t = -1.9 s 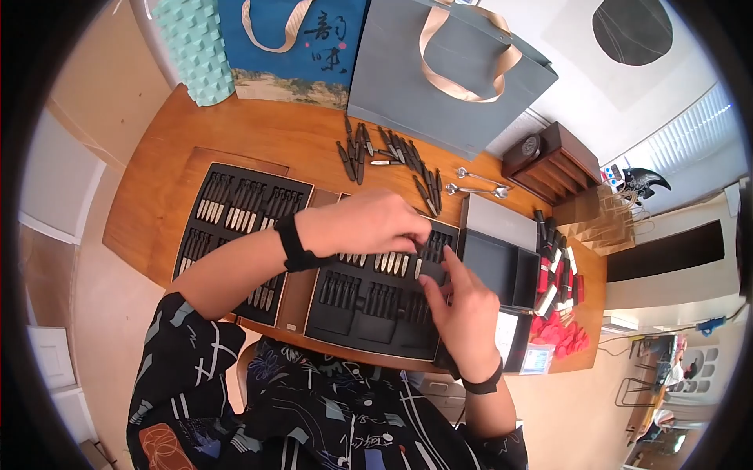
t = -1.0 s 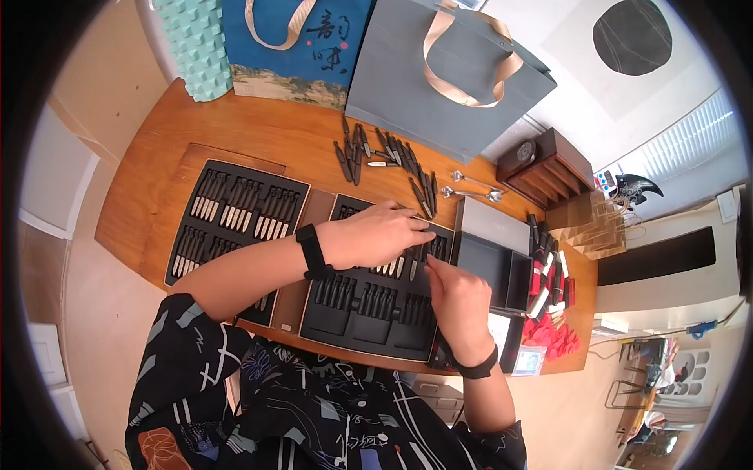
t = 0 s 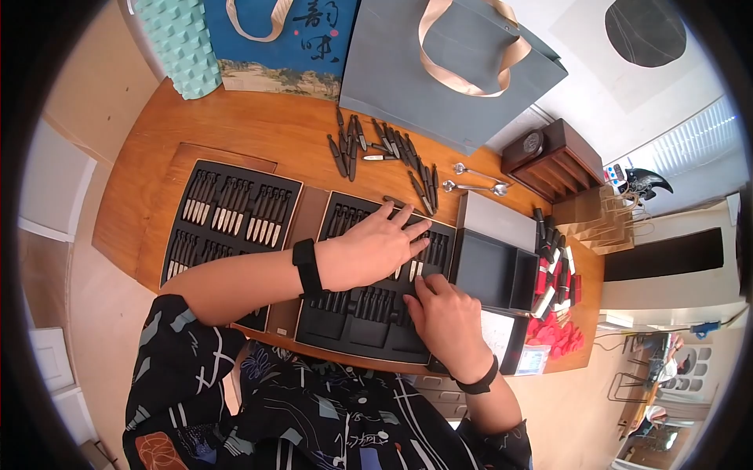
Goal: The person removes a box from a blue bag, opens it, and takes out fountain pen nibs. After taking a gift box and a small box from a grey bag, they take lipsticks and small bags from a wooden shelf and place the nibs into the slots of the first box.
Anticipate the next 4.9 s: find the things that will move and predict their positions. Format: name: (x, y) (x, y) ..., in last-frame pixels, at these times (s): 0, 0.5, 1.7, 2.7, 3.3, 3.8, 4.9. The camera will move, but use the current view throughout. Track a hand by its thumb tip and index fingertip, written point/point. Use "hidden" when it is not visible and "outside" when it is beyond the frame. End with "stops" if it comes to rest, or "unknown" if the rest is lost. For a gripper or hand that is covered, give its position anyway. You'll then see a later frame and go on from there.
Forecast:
black pen nib with pale tip: (378, 157) hidden (412, 262) (428, 265) stops
black pen nib with pale tip: (381, 148) (381, 148) (381, 148) (381, 148) (381, 148) hidden (433, 222)
left hand: (388, 253)/(422, 239) (380, 165)/(382, 156) (422, 266)/(423, 253) (395, 260)/(433, 243) (398, 259)/(431, 241) (393, 177)/(406, 165) (444, 202)/(433, 205)
right hand: (411, 298)/(423, 290) (402, 304)/(421, 294) (414, 295)/(420, 286) (435, 293)/(433, 285) (412, 299)/(428, 292) (408, 303)/(427, 293) (437, 294)/(444, 271)

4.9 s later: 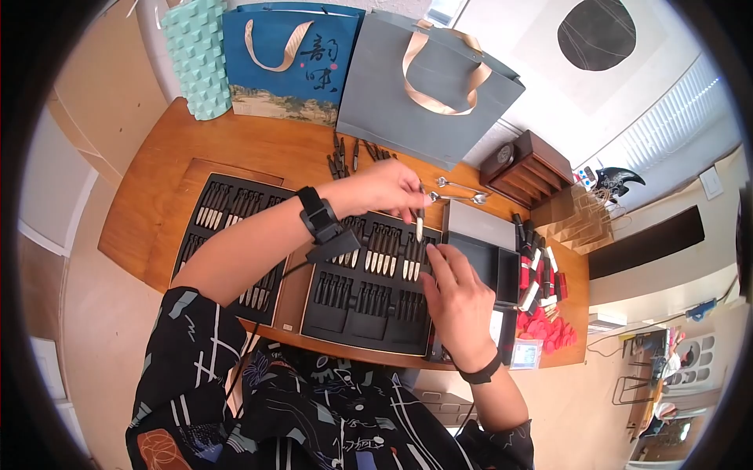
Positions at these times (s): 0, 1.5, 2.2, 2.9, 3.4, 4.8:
black pen nib with pale tip: (420, 219) (425, 262) stops
black pen nib with pale tip: (391, 211) (391, 211) (391, 211) (418, 235) (443, 256) (430, 264)
left hand: (428, 202)/(419, 207) (394, 256)/(426, 241) (390, 257)/(425, 240) (404, 199)/(410, 199) (427, 257)/(436, 249) (397, 252)/(429, 244)
right hand: (428, 276)/(432, 254) (433, 293)/(429, 279) (415, 291)/(424, 281) (415, 298)/(424, 289) (451, 269)/(454, 258) (437, 295)/(435, 286)

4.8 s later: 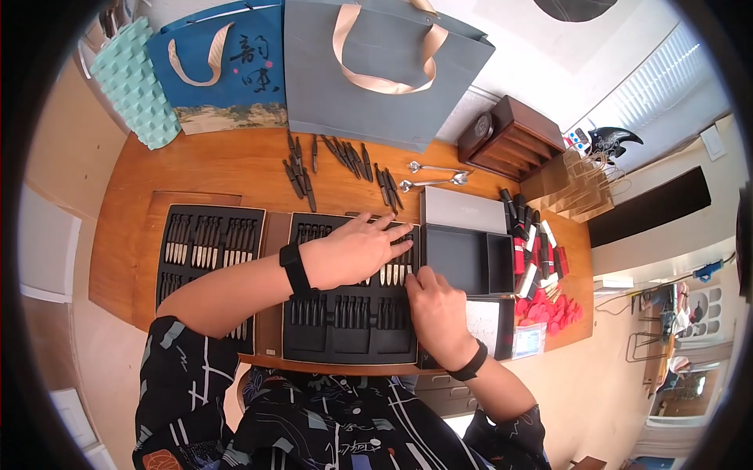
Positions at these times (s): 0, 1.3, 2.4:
left hand: (372, 256)/(406, 242) (349, 291)/(382, 269) (330, 319)/(323, 273)
right hand: (420, 299)/(417, 290) (409, 306)/(417, 288) (355, 304)/(382, 277)

